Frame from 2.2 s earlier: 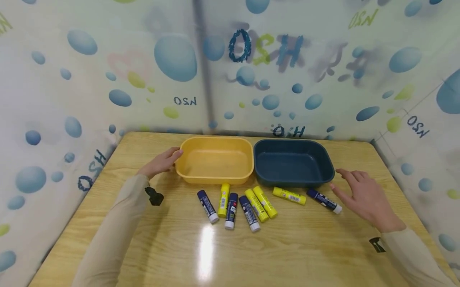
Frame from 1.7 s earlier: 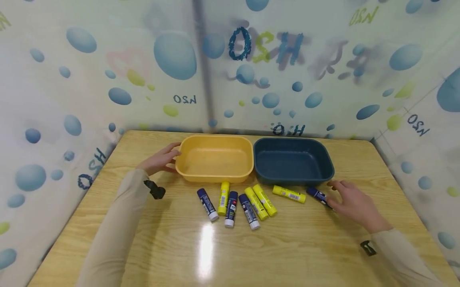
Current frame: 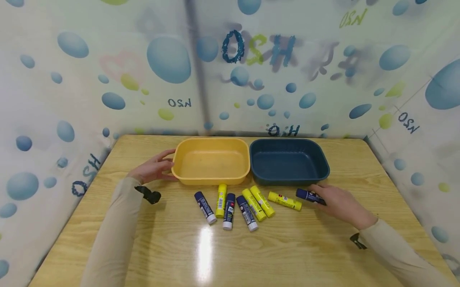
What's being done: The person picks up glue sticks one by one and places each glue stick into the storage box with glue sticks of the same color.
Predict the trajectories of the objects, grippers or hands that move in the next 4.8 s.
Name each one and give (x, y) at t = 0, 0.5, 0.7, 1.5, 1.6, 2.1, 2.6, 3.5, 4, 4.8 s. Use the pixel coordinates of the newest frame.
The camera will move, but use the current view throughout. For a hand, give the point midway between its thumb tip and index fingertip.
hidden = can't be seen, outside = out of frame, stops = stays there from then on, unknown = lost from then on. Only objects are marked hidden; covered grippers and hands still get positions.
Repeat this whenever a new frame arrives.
dark blue glue stick: (313, 198) (307, 191) (306, 187) (292, 168) (290, 167) (279, 163) (275, 162) (259, 168) stops
right hand: (307, 199) (302, 193) (300, 189) (287, 170) (285, 169) (274, 164) (268, 163) (254, 168) (257, 160) (271, 168)

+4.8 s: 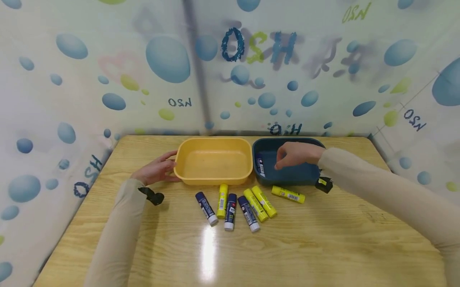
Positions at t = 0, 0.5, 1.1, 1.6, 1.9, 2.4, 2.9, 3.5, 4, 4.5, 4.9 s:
yellow glue stick: (288, 195) (288, 195) (287, 194) (284, 200) (282, 201) (281, 204) (277, 205) (265, 200) (252, 174) (236, 162) (230, 156)
right hand: (273, 168) (274, 196) (281, 201) (280, 204) (278, 204) (276, 205) (272, 207) (261, 202) (245, 176) (230, 162) (224, 156)

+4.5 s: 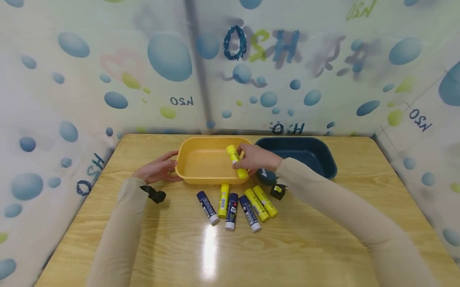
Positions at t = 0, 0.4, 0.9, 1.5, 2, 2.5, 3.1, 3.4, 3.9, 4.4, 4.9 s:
yellow glue stick: (237, 162) (231, 155) (230, 153) (226, 151) (224, 155) (226, 158) (213, 162) stops
right hand: (231, 162) (225, 156) (224, 155) (220, 153) (218, 155) (220, 159) (220, 154) (218, 153) (222, 162) (229, 174) (239, 186)

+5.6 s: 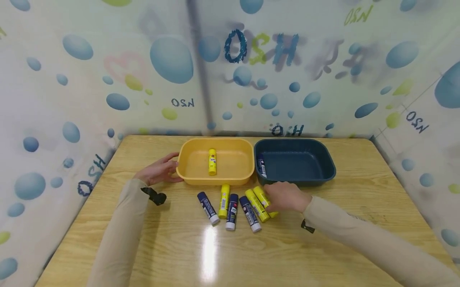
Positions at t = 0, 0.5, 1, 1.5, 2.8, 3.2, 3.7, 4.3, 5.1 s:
yellow glue stick: (264, 201) (265, 201) (265, 202) (266, 202) (269, 202) (268, 199) (263, 194) (253, 182) (239, 163)
right hand: (264, 205) (267, 208) (265, 208) (264, 208) (267, 207) (266, 205) (260, 199) (250, 189) (236, 168)

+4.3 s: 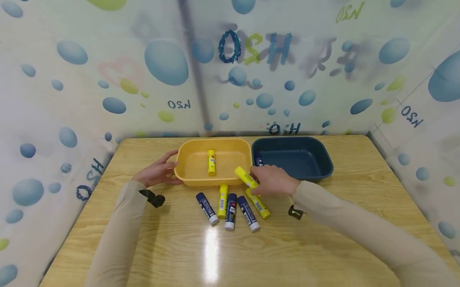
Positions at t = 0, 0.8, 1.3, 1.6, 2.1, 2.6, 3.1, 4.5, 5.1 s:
yellow glue stick: (249, 181) (233, 162) (227, 157) (223, 155) (228, 155) (224, 159) stops
right hand: (248, 188) (233, 167) (228, 163) (224, 161) (225, 160) (219, 162) (222, 157) (226, 172) (238, 190)

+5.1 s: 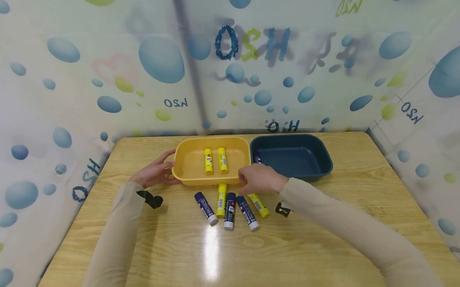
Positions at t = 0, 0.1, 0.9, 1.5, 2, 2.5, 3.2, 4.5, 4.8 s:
yellow glue stick: (257, 203) (257, 203) (255, 201) (255, 201) (255, 199) (248, 192) (243, 172) (236, 155) (235, 155)
right hand: (237, 190) (240, 194) (250, 203) (248, 203) (245, 200) (240, 192) (235, 172) (230, 153) (229, 153)

